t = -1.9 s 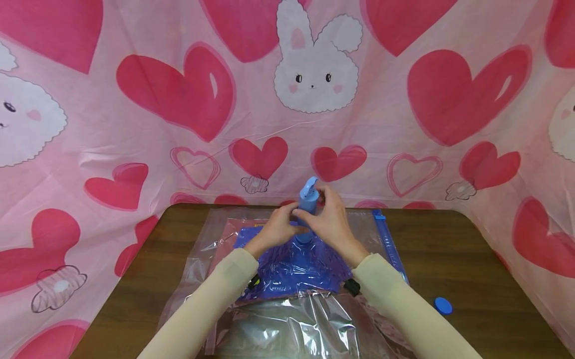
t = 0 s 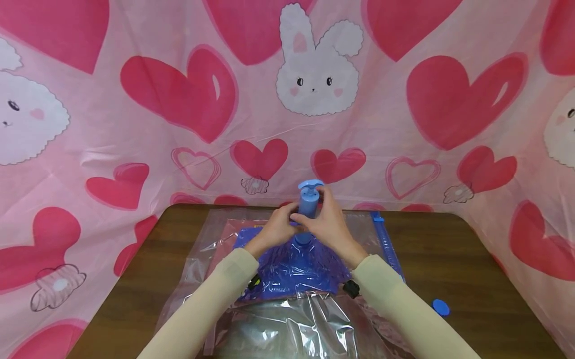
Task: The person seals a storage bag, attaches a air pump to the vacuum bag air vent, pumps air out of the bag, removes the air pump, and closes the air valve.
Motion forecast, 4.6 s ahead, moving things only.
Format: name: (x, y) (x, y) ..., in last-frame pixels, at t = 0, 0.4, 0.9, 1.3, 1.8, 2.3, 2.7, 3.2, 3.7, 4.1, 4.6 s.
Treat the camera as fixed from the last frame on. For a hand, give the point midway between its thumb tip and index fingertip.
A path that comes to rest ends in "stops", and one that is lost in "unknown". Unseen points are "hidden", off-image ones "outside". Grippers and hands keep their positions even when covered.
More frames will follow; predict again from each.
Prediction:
light blue hand air pump: (307, 211) (308, 211) (309, 212) (309, 212) (309, 211) (309, 211) (308, 211) (311, 211) (314, 212) (319, 213) (325, 212)
left hand: (309, 218) (311, 219) (309, 219) (310, 219) (310, 220) (309, 218) (310, 218) (297, 221) (253, 232) (219, 238) (193, 245)
right hand: (306, 202) (307, 202) (305, 204) (306, 202) (305, 204) (308, 204) (309, 204) (311, 206) (314, 210) (320, 210) (328, 210)

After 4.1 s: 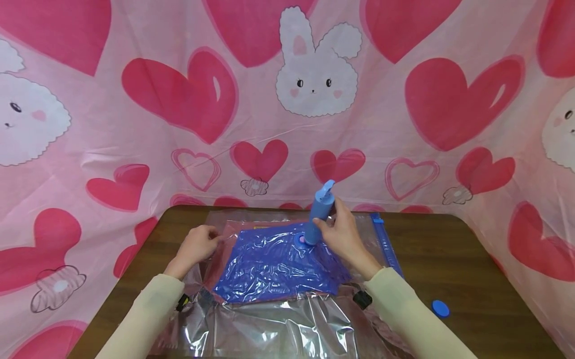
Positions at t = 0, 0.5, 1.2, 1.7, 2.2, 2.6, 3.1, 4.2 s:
light blue hand air pump: (319, 213) (325, 213) (332, 217) (337, 219) (344, 222) (353, 223) (363, 225) (379, 227)
left hand: (219, 239) (193, 246) (190, 255) stops
right hand: (320, 211) (328, 211) (335, 214) (340, 217) (349, 220) (358, 222) (367, 223) (384, 227)

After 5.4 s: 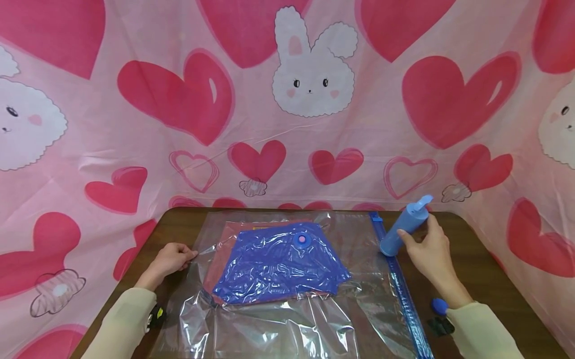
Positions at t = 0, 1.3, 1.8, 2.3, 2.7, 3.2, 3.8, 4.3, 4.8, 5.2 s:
light blue hand air pump: (404, 227) (430, 230) (439, 231) stops
right hand: (411, 226) (439, 229) (447, 226) (447, 226) (448, 227) (451, 232) (436, 295) (432, 306) stops

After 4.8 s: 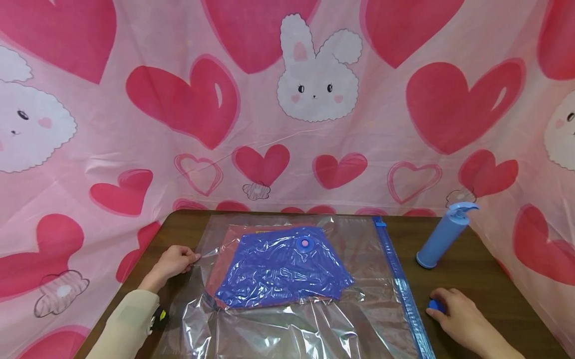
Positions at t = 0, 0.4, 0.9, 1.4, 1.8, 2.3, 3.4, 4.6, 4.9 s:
round blue valve cap: (437, 306) (437, 307) (432, 297) (407, 280) (384, 269) (366, 264) (329, 244) (304, 241) (305, 241)
right hand: (433, 310) (433, 312) (429, 297) (405, 282) (381, 273) (363, 267) (326, 245) (300, 245) (300, 245)

